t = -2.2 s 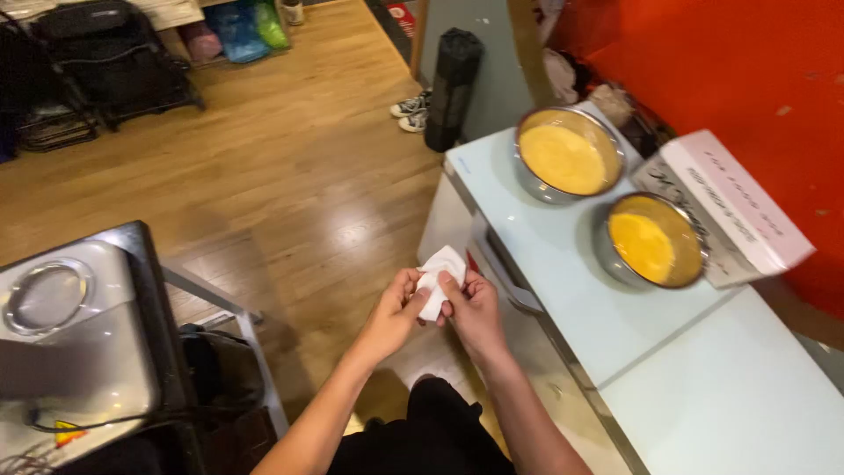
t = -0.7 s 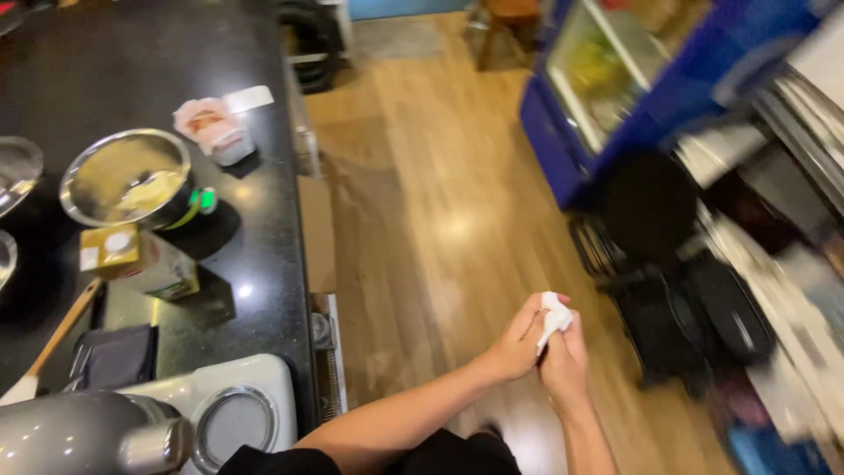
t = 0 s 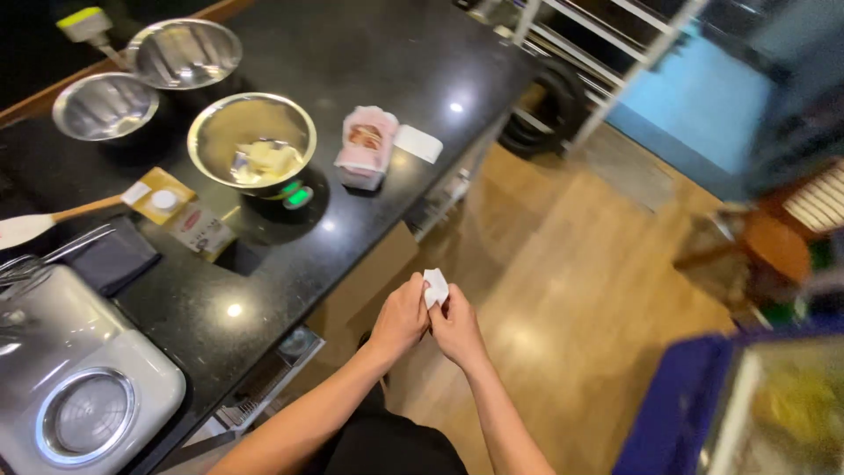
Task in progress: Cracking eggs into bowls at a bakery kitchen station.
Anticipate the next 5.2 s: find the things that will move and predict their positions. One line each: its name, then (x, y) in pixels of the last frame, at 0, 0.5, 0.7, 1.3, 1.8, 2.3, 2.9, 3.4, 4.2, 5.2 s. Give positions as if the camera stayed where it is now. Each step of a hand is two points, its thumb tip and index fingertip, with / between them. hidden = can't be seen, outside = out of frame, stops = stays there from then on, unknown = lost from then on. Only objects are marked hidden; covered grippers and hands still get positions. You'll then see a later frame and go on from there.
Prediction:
white paper tissue: (435, 288) (317, 217) (295, 231) (307, 230) (340, 207) (328, 181) (293, 229) (145, 381) hidden hidden
pink mascarpone pouch: (365, 145) (365, 145) (365, 145) (365, 145) (365, 145) (365, 145) (365, 145) (365, 145) (342, 143) (196, 212)
steel bowl of mascarpone: (252, 142) (252, 142) (252, 142) (252, 142) (229, 164) (223, 87) stops
left hand: (426, 287)/(424, 296) (308, 218)/(317, 233) (287, 228)/(299, 242) (223, 231)/(216, 245) (230, 212)/(223, 224) (222, 232)/(233, 242) (297, 223)/(311, 229) (150, 380)/(170, 382) (323, 183)/(319, 182) (237, 274)/(183, 287)
right hand: (432, 305)/(432, 302) (327, 235)/(326, 234) (303, 234)/(295, 229) (313, 222)/(306, 225) (346, 199)/(333, 204) (330, 175)/(325, 179) (306, 236)/(299, 236) (322, 212)/(305, 210) (342, 150)/(360, 163) (225, 216)/(193, 199)

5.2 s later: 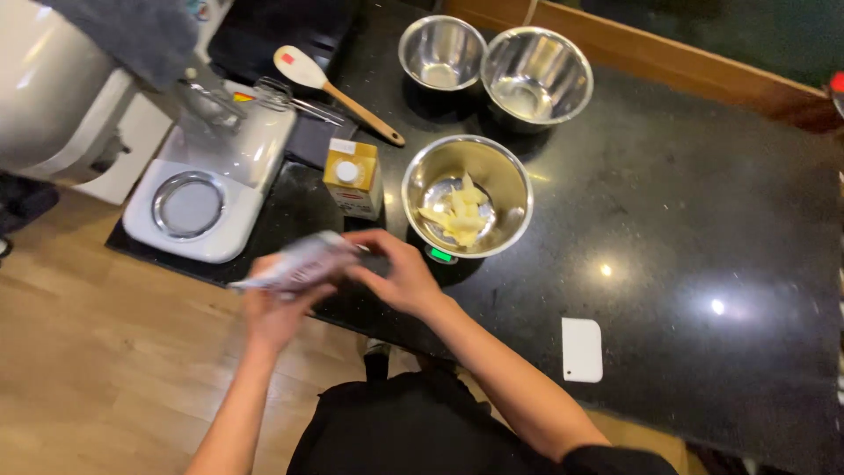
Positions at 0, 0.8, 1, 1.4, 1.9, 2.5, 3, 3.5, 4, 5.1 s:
white paper tissue: hidden (261, 262) (261, 261) (288, 304) (355, 273) (419, 286) (418, 299) (418, 313) (416, 351) outside
pink mascarpone pouch: (301, 265) (266, 222) (263, 217) (283, 247) (283, 247) (283, 247) (283, 247) (283, 247) (283, 247) hidden
white plastic scraper: (582, 350) (563, 338) (473, 307) (347, 260) (347, 260) (347, 260) (347, 260) (347, 260) (347, 260) hidden
steel bowl of mascarpone: (467, 197) (467, 197) (467, 197) (467, 197) (484, 202) (528, 168) (515, 169) (500, 178) (500, 178) hidden
green digital kitchen scale: (442, 253) (442, 253) (442, 253) (442, 253) (442, 253) (442, 253) (472, 257) (451, 278) (451, 278) hidden
left hand: (317, 299)/(287, 262) (295, 242)/(248, 238) (295, 245)/(239, 227) (283, 282)/(287, 296) (371, 255)/(358, 250) (440, 289)/(423, 267) (479, 299)/(453, 280) (410, 275)/(423, 292) (417, 350)/(419, 354) outside
right hand: (345, 273)/(348, 239) (553, 343)/(586, 349) (479, 314)/(493, 307) (376, 268)/(397, 263) (493, 245)/(492, 252) (533, 205)/(536, 216) (531, 208)/(531, 218) (431, 313)/(435, 297) (426, 361)/(427, 361) outside

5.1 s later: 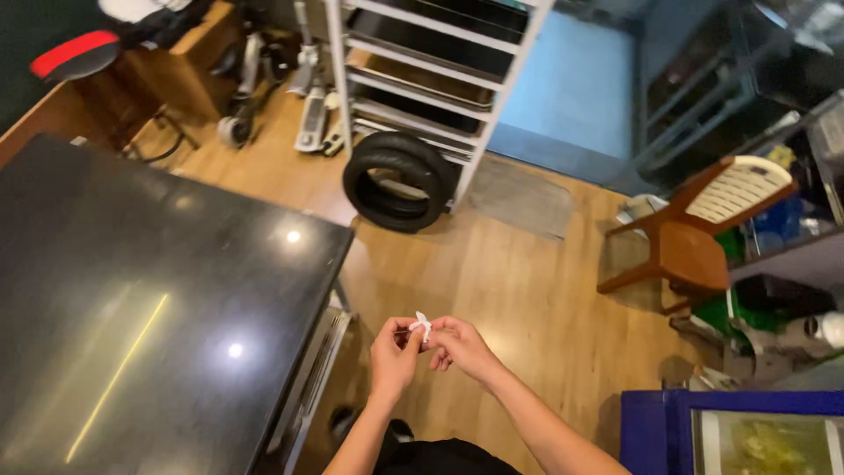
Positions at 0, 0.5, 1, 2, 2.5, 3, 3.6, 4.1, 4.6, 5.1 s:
white paper tissue: (421, 326) (460, 254) (512, 215) (548, 231) (549, 230) (545, 231) (550, 248) (547, 254) (554, 289) (560, 185)
brown egg: hidden hidden hidden hidden hidden hidden hidden hidden (494, 208) (548, 214)
brown egg: hidden hidden hidden hidden (480, 213) hidden hidden hidden hidden (553, 226)
left hand: (417, 334)/(417, 329) (461, 258)/(455, 250) (502, 205)/(496, 205) (452, 202)/(449, 193) (480, 214)/(476, 210) (434, 213)/(438, 239) (415, 227)/(423, 246) (403, 253)/(391, 242) (489, 208)/(489, 212) (539, 212)/(549, 213)
right hand: (434, 337)/(428, 334) (457, 257)/(459, 263) (515, 215)/(511, 217) (550, 232)/(552, 234) (554, 229)/(549, 232) (549, 232)/(547, 234) (555, 248)/(550, 250) (551, 253)/(548, 256) (558, 285)/(554, 291) (565, 185)/(558, 184)

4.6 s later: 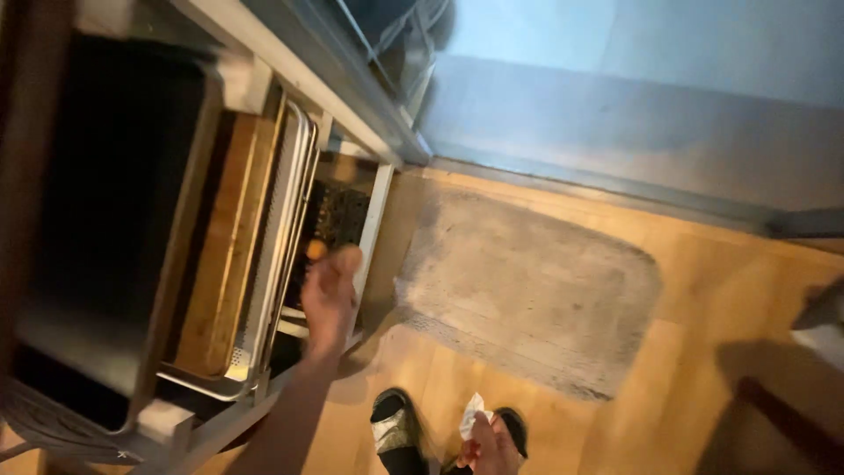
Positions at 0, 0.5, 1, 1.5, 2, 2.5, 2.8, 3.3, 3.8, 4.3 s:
white paper tissue: (473, 416) (448, 295) (453, 86) (439, 27) (192, 314) (73, 238) outside outside outside outside
brown egg: (348, 260) (375, 386) (335, 292) (254, 259) outside outside outside outside outside outside
brown egg: hidden (370, 432) (326, 338) (253, 302) (22, 400) outside outside outside outside outside
left hand: (325, 267)/(336, 269) (342, 382)/(386, 376) (300, 292)/(345, 285) (219, 268)/(260, 251) outside outside outside outside outside outside
right hand: (483, 413)/(474, 417) (453, 310)/(443, 290) (437, 84)/(455, 97) (412, 29)/(438, 42) (181, 314)/(193, 310) (28, 237)/(34, 243) outside outside outside outside

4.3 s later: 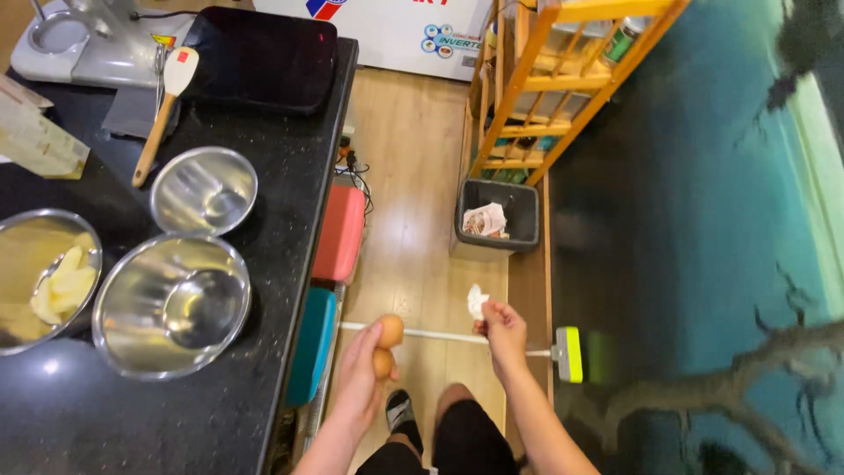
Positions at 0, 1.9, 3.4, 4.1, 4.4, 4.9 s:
white paper tissue: (476, 302) (407, 208) hidden hidden hidden hidden
brown egg: (389, 330) (374, 256) (361, 185) (169, 262) (184, 234) (232, 209)
brown egg: (381, 363) hidden hidden (197, 279) (185, 264) (205, 246)
white and steel hand mixer: hidden hidden (375, 93) (209, 2) outside outside
left hand: (375, 329)/(390, 326) (371, 259)/(368, 258) (358, 189)/(355, 189) (157, 269)/(168, 258) (186, 228)/(171, 238) (224, 214)/(200, 219)
right hand: (487, 307)/(483, 306) (363, 193)/(364, 198) (415, 152)/(409, 147) (271, 63)/(278, 64) (275, 83)/(308, 87) (226, 195)/(223, 204)

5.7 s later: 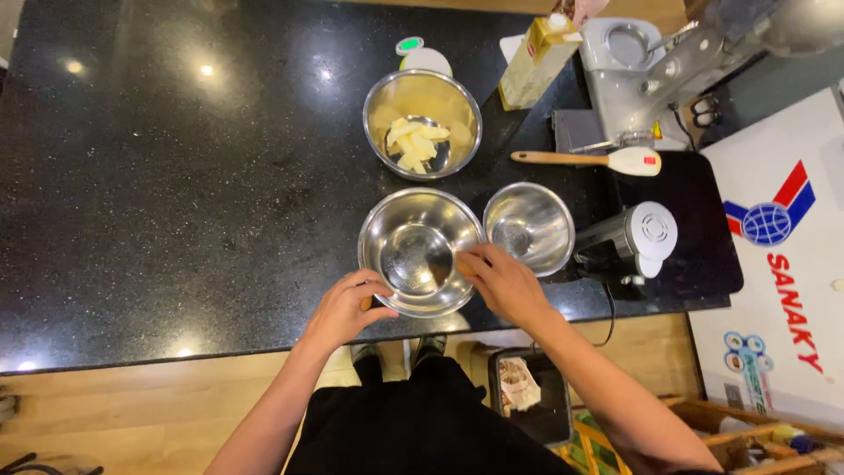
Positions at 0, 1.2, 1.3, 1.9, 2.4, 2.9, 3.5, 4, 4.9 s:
brown egg: (467, 264) (424, 244) (424, 244) (423, 244) (424, 245) (426, 244) (427, 230) (420, 225) (436, 229)
brown egg: (365, 302) (400, 247) (402, 247) (401, 247) (401, 246) (391, 243) (383, 239) (380, 236) (400, 238)
left hand: (396, 318)/(389, 299) (423, 254)/(416, 233) (423, 254)/(416, 232) (419, 253)/(416, 234) (419, 252)/(415, 238) (419, 248)/(413, 237) (415, 232)/(412, 221) (409, 229)/(404, 214) (430, 237)/(429, 216)
right hand: (467, 277)/(460, 255) (427, 257)/(431, 232) (426, 256)/(433, 234) (426, 258)/(433, 235) (427, 259)/(433, 236) (440, 253)/(438, 229) (446, 240)/(447, 215) (457, 242)/(458, 215) (442, 248)/(454, 220)

